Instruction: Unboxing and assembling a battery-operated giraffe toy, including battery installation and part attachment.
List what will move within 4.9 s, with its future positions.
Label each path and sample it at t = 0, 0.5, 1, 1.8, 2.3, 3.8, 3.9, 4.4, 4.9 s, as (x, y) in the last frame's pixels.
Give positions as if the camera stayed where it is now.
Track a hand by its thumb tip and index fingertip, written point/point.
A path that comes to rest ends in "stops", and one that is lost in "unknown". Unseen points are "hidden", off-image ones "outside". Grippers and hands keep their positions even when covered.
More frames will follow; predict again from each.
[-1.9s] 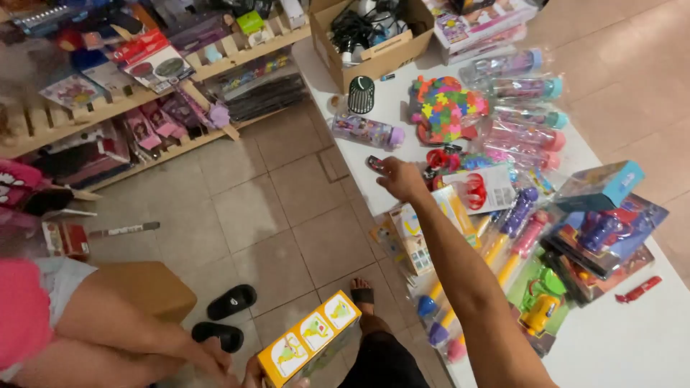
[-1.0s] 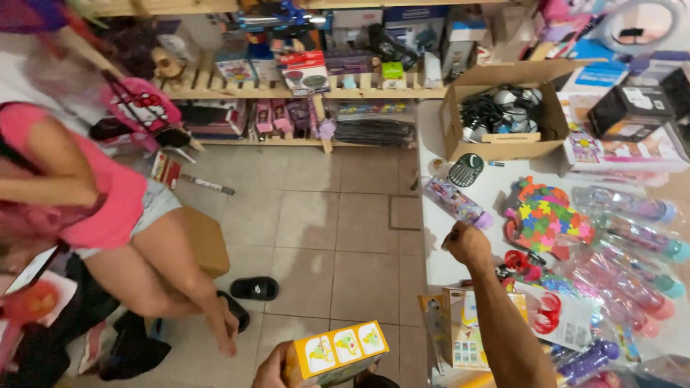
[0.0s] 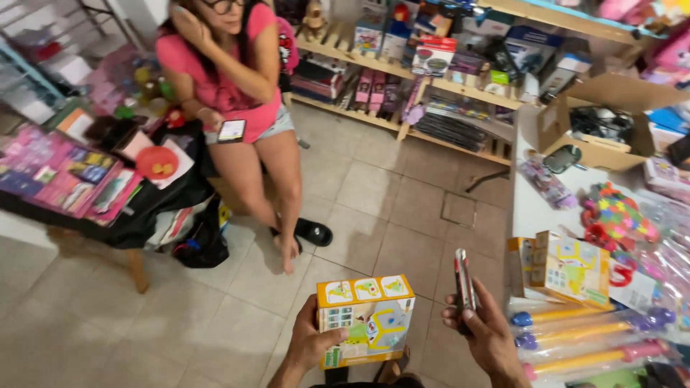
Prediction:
orange giraffe toy box: (364, 320) (368, 336) (360, 336) (358, 336) (352, 340) (408, 351) (420, 341) (501, 316) (608, 377)
red and black utility knife: (465, 289) (455, 304) (430, 353) (429, 355) (533, 342) outside outside (541, 387) (541, 387)
left hand: (347, 332)/(336, 305) (342, 346)/(337, 308) (331, 357)/(330, 308) (335, 360)/(331, 312) (324, 358)/(327, 310) (390, 344)/(396, 311) (400, 334)/(409, 300) (486, 311)/(484, 282) (599, 372)/(600, 345)
right hand: (465, 314)/(471, 278) (457, 335)/(446, 312) (443, 372)/(438, 337) (446, 368)/(435, 346) (510, 355)/(529, 352) outside outside outside outside/(649, 384)

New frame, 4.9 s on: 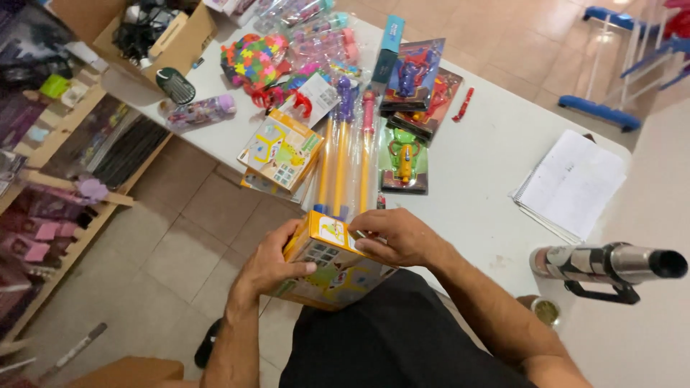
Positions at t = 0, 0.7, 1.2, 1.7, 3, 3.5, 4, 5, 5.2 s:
orange giraffe toy box: (332, 262) (315, 348) (353, 351) (446, 292) (481, 274) (482, 257) (487, 249) (471, 250) (472, 253)
clear plastic bag: hidden hidden hidden hidden (494, 284) (492, 266) (498, 260) (473, 260) (472, 258)
left hand: (324, 272)/(316, 232) (310, 347)/(317, 310) (350, 354)/(359, 314) (453, 294)/(446, 261) (461, 277)/(474, 242) (461, 270)/(468, 232) (460, 269)/(466, 223) (450, 248)/(440, 222) (448, 243)/(440, 223)
right hand: (354, 241)/(344, 230) (349, 343)/(339, 317) (395, 354)/(390, 326) (490, 311)/(476, 260) (517, 255)/(508, 249) (513, 277)/(529, 258) (525, 277)/(532, 261) (501, 266)/(500, 258) (497, 264)/(497, 258)

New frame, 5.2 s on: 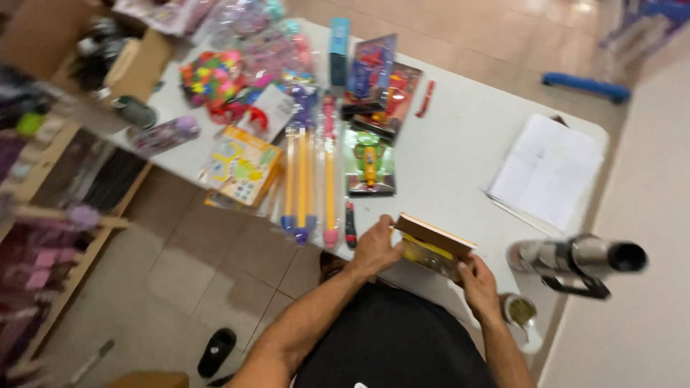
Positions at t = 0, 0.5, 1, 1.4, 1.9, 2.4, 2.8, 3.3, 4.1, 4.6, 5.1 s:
orange giraffe toy box: (431, 253) (422, 240) (416, 240) (417, 240) (417, 241) (411, 240) (408, 239) (411, 238) (416, 244) (405, 243) (374, 231)
clear plastic bag: (431, 259) (427, 247) (419, 247) (419, 246) (422, 246) (409, 240) (405, 238) (408, 234) hidden hidden (442, 242)
left hand: (401, 246)/(393, 226) (379, 233)/(398, 209) (392, 259)/(390, 211) (397, 263)/(391, 210) (391, 257)/(391, 214) (392, 257)/(391, 215) (389, 260)/(391, 215) (385, 260)/(379, 208) (376, 239)/(378, 221) (373, 217)/(378, 220) (336, 206)/(347, 215)
right hand: (460, 262)/(463, 254) (459, 252)/(464, 246) (435, 256)/(447, 241) (434, 254)/(447, 241) (441, 254)/(443, 244) (427, 252)/(426, 241) (421, 254)/(422, 241) (417, 242)/(428, 238) (456, 233)/(457, 234) (443, 242)/(445, 245) (461, 233)/(464, 240)

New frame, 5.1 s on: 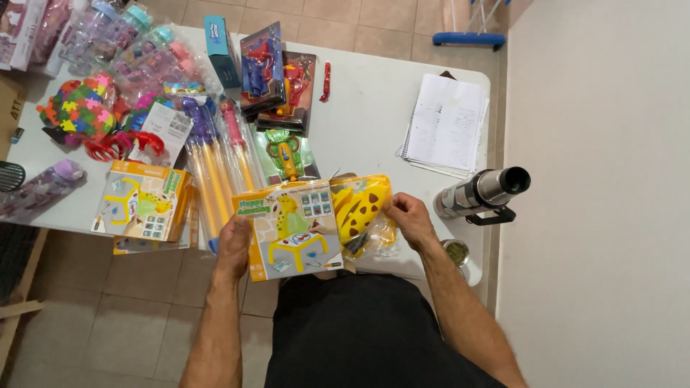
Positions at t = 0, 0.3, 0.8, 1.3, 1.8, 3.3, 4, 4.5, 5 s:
orange giraffe toy box: (289, 230) (284, 227) (238, 204) (189, 189) (313, 124) (364, 144) stops
clear plastic bag: (367, 218) (367, 219) (377, 218) (369, 218) (368, 248) (337, 197) (345, 229) (346, 231) (343, 225)
yellow spotted giraffe figure: (364, 209) (364, 213) (382, 216) (373, 219) (372, 249) (340, 200) (335, 217) (337, 222) (333, 218)
yellow drawing table base with loose parts: (350, 194) (349, 198) (364, 202) (359, 202) (364, 234) (335, 186) (335, 213) (337, 217) (332, 212)
left hand: (246, 215)/(264, 220) (243, 210)/(260, 213) (186, 175)/(217, 175) (135, 106)/(184, 114) (265, 108)/(290, 120) (313, 181)/(319, 177) (312, 199)/(313, 193) (299, 210)/(302, 210) (294, 207)/(297, 209)
right hand: (380, 205)/(385, 210) (390, 203)/(393, 205) (407, 210)/(407, 213) (393, 218)/(398, 222) (392, 257)/(396, 259) (345, 230)/(368, 213) (387, 260)/(397, 266) (392, 255)/(396, 250) (399, 243)/(399, 245)

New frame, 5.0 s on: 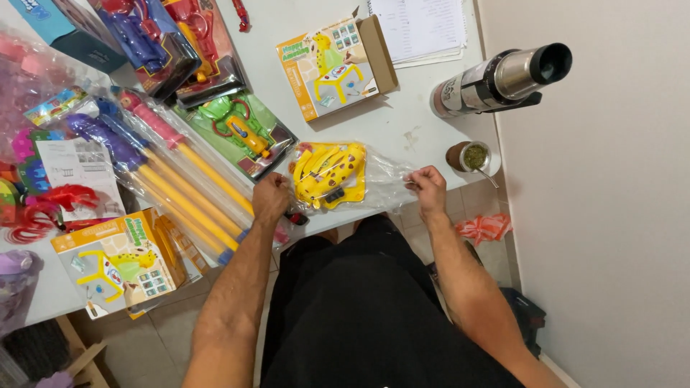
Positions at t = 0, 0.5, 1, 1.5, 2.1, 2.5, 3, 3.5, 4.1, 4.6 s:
clear plastic bag: (347, 179) (348, 179) (347, 178) (350, 175) (345, 173) (347, 178) (347, 170) (315, 167) (321, 148) (299, 74)
yellow spotted giraffe figure: (333, 176) (333, 177) (330, 176) (334, 175) (338, 174) (340, 177) (347, 169) (369, 169) (381, 169) (386, 168)
yellow drawing table base with loose parts: (329, 170) (329, 172) (329, 172) (332, 170) (332, 169) (335, 174) (341, 169) (362, 164) (373, 162) (381, 161)
left hand: (285, 184)/(289, 182) (290, 186)/(293, 182) (290, 188)/(291, 181) (291, 189)/(291, 180) (299, 184)/(297, 173) (297, 181)/(297, 171) (292, 170)/(292, 168) (262, 161)/(267, 159) (286, 140)/(289, 140) (201, 67)/(208, 62)
right hand: (414, 172)/(416, 174) (408, 178)/(404, 164) (383, 177)/(390, 164) (401, 181)/(391, 165) (364, 179)/(366, 176) (361, 185)/(357, 169) (372, 175)/(366, 160) (392, 174)/(387, 161) (401, 176)/(397, 163) (407, 176)/(406, 170)

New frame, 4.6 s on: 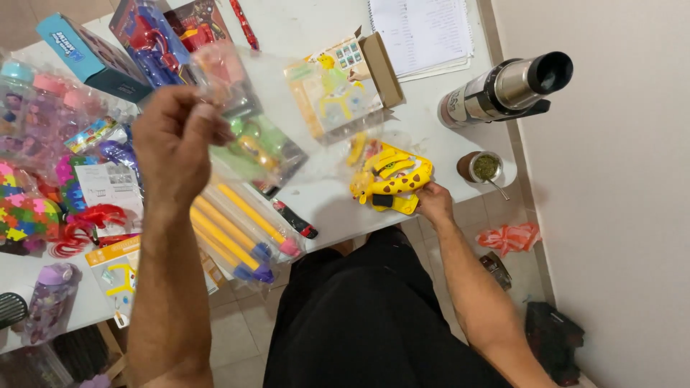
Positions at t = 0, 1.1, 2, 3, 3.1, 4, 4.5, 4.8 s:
clear plastic bag: (286, 108) (296, 21) (297, 30) stops
yellow spotted giraffe figure: (396, 182) (395, 183) (382, 182) (354, 183) (353, 184) (344, 183) (384, 167) (429, 152)
left hand: (201, 105)/(207, 100) (220, 19)/(216, 20) (358, 192)/(358, 162) (347, 175)/(329, 133) (348, 177)/(331, 134) (309, 179)/(280, 150) (339, 194)/(318, 157) (353, 198)/(346, 176)
right hand: (416, 190)/(416, 184) (414, 195)/(420, 193) (393, 184)/(385, 171) (357, 200)/(348, 175) (354, 198)/(349, 176) (356, 224)/(366, 165) (384, 196)/(398, 175) (416, 174)/(438, 161)

